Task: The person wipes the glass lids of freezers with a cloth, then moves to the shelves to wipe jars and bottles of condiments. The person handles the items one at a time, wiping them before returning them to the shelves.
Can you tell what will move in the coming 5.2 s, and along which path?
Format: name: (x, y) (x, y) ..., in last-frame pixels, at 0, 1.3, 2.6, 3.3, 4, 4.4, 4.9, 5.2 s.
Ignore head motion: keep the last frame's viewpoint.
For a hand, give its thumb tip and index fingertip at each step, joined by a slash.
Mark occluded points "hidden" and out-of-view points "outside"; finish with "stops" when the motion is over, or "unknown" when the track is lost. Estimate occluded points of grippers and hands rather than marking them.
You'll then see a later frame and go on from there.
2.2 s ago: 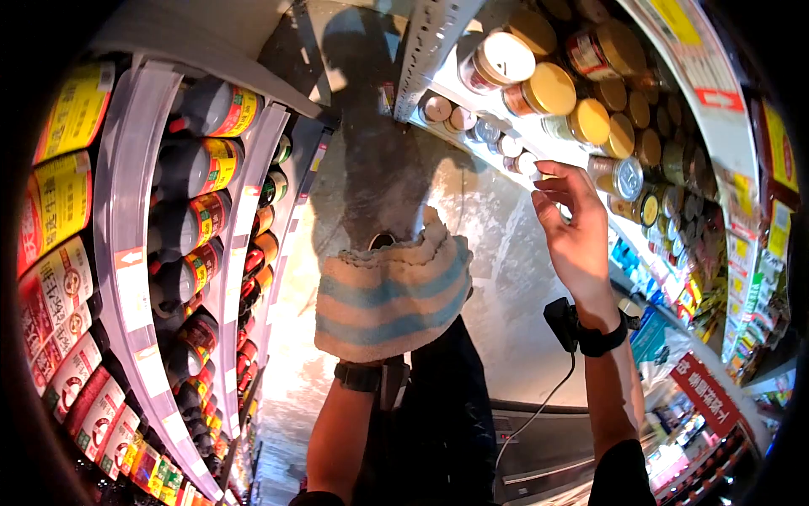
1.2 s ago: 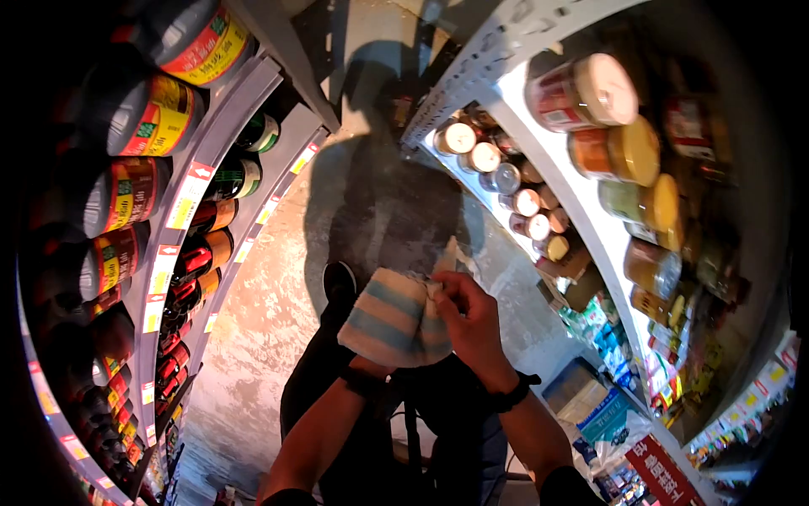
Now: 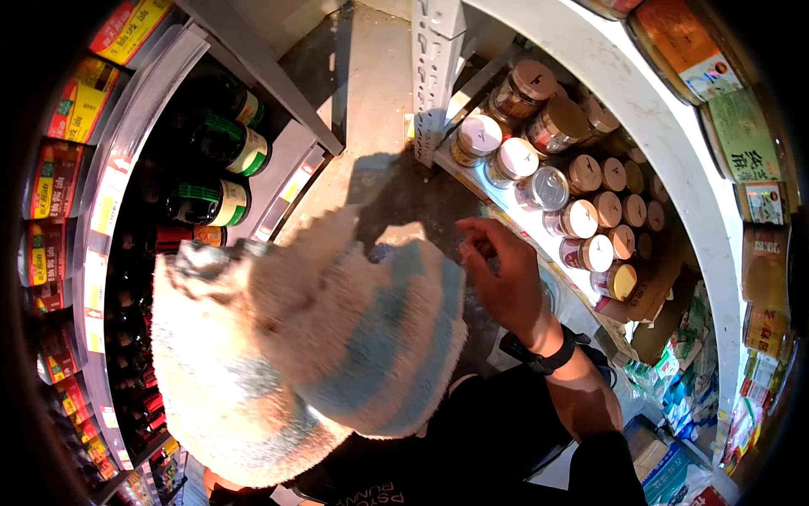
blue and white striped cloth: (310, 348) (291, 220) (435, 256) (465, 297) (448, 259) (412, 213) stops
white-lidded jar with yellow label: (475, 139) (464, 145) (489, 284) hidden hidden (463, 150) (468, 134) (469, 136)
left hand: (280, 366)/(271, 329) (305, 235)/(294, 211) (486, 272)/(492, 239) (481, 295)/(481, 252) (436, 230)/(444, 214) (391, 197)/(414, 183) (384, 191)/(402, 183) (377, 185)/(400, 180)
right hand: (467, 245)/(464, 221) (464, 151)/(463, 111) (477, 307)/(500, 243) (469, 305)/(514, 228) (441, 267)/(448, 210) (448, 173)/(465, 123) (458, 144)/(478, 113) (471, 140)/(481, 112)

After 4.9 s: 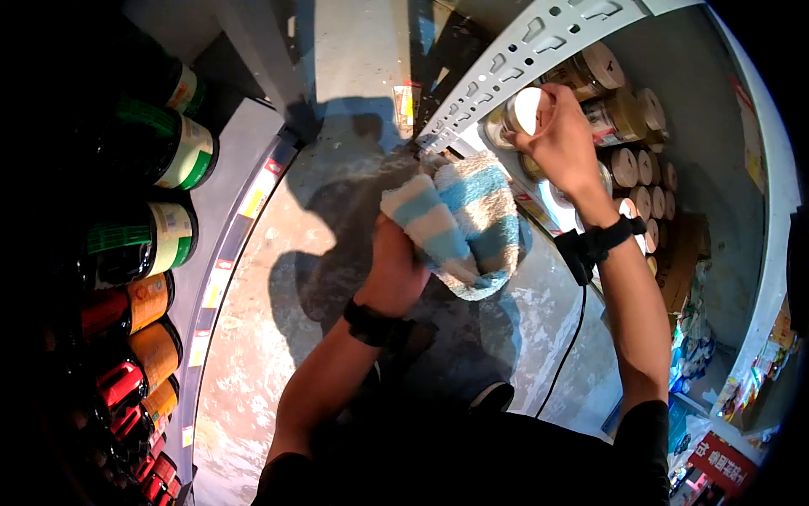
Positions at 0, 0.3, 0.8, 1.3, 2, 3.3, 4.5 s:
blue and white striped cloth: (461, 225) (457, 224) (473, 231) (462, 245) (542, 323) (603, 295) (387, 258)
white-lidded jar of brown paste: (585, 72) (585, 72) (583, 72) (589, 73) (606, 315) (593, 341) (587, 50)
left hand: (423, 199)/(443, 185) (403, 189)/(435, 179) (430, 202)/(450, 177) (401, 195)/(430, 182) (542, 260)/(556, 254) (608, 340)/(617, 321) (270, 216)/(335, 224)
right hand: (514, 131)/(542, 93) (524, 126)/(540, 92) (580, 73)/(620, 44) (576, 90)/(597, 67) (585, 340)/(656, 275) (580, 371)/(647, 251) (587, 45)/(617, 9)

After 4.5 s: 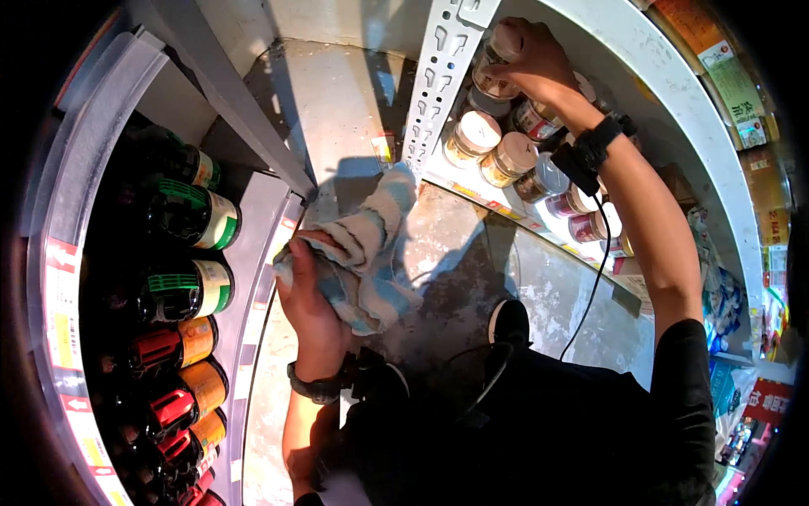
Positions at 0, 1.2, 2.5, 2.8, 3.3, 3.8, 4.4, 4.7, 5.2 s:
blue and white striped cloth: (360, 253) (325, 282) (252, 321) (236, 339) (230, 361) (176, 336) (204, 266) (216, 297) (248, 320)
white-lidded jar of brown paste: (498, 63) (501, 80) hidden hidden (504, 84) stops
dark sauce bottle with green handle: (190, 213) (190, 213) (209, 233) (212, 222) (200, 218) (225, 229) (311, 240) (302, 238) (318, 245)
left hand: (288, 237)/(327, 238) (251, 263)/(283, 253) (189, 289)/(231, 280) (177, 326)/(213, 293) (159, 363)/(184, 327) (163, 351)/(165, 328) (247, 269)/(226, 252) (239, 285)/(232, 246) (259, 312)/(255, 264)
right hand: (489, 61)/(503, 18) (500, 85)/(501, 60) (164, 213)/(157, 191) (160, 201)/(160, 185) (179, 225)/(177, 218) (203, 241)/(201, 247) (295, 255)/(279, 267) (295, 258)/(277, 269) (310, 253)/(294, 266)

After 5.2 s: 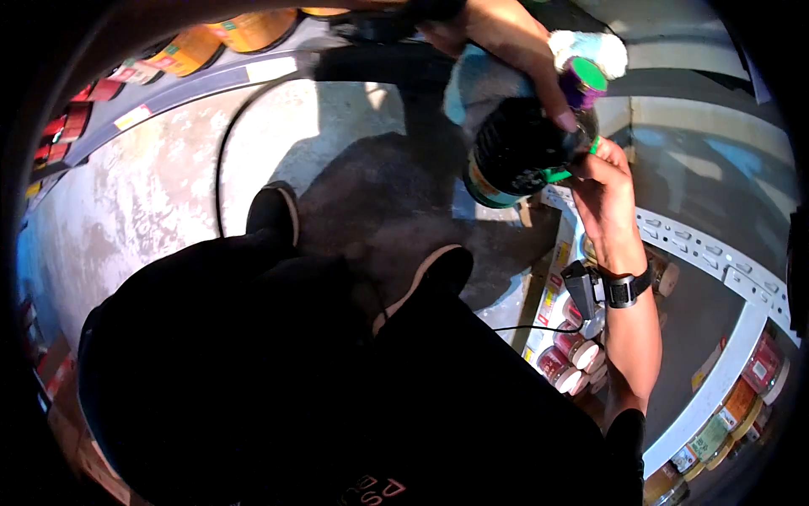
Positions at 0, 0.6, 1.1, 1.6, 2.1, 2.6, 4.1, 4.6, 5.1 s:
blue and white striped cloth: (493, 82) (586, 84) (565, 81) (580, 97) (474, 140) (494, 117) (370, 59) (248, 31) outside
dark sauce bottle with green handle: (528, 142) (596, 163) (611, 163) (644, 180) (665, 172) (651, 148) outside outside outside
dark sauce bottle with green handle: outside outside outside outside outside outside outside outside (487, 33)
left hand: (568, 127)/(565, 98) (590, 140)/(570, 58) (574, 150)/(573, 76) (582, 93)/(567, 119) (516, 95)/(522, 126) (546, 62)/(556, 103) (365, 76)/(371, 46) (248, 20)/outside (424, 71)/outside
right hand: (575, 160)/(562, 143) (588, 132)/(570, 123) (572, 152)/(558, 155) (590, 211)/(580, 204) (600, 179)/(593, 174) (581, 183)/(573, 166) (559, 17)/(589, 8) outside (543, 32)/outside

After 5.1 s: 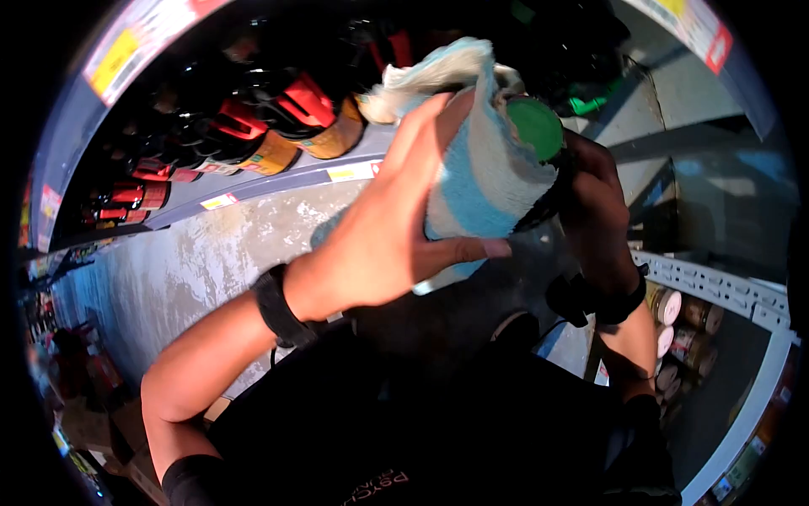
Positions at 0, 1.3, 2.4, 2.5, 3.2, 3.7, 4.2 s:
blue and white striped cloth: (468, 164) (467, 200) (470, 111) (459, 117) (355, 159) (314, 131) (329, 152)
dark sauce bottle with green handle: (528, 171) (537, 140) (492, 85) (492, 94) (495, 56) stops
dark sauce bottle with red handle: (386, 53) (386, 53) (386, 53) (386, 53) (386, 53) (401, 73) (417, 102)
left hand: (488, 240)/(475, 118) (456, 138)/(497, 150) (446, 58)/(468, 74) (442, 59)/(463, 74) (368, 149)/(374, 125) (322, 126)/(326, 103) (337, 159)/(353, 106)
right hand: (568, 171)/(530, 128) (595, 179)/(569, 119) (505, 56)/(504, 38) (507, 53)/(513, 38) (391, 69)/(403, 79) (377, 32)/(375, 31) (401, 76)/(409, 99)

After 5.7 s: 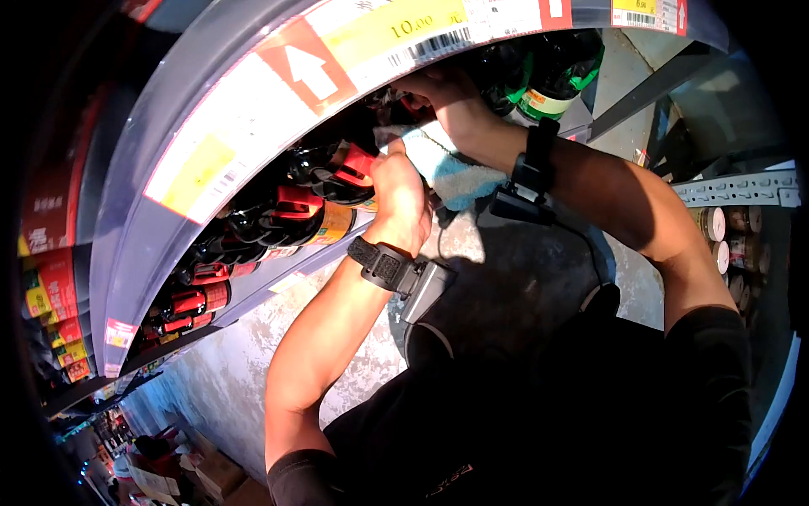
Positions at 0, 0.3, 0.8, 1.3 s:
blue and white striped cloth: (445, 164) (448, 181) (447, 223) (444, 230)
dark sauce bottle with red handle: (398, 108) (404, 102) (440, 116) (446, 112)
left hand: (396, 133)/(422, 131) (418, 141)/(419, 136) (424, 188)/(426, 168) (415, 193)/(414, 166)
right hand: (386, 74)/(384, 77) (373, 73)/(380, 76) (446, 120)/(469, 121) (484, 121)/(485, 80)

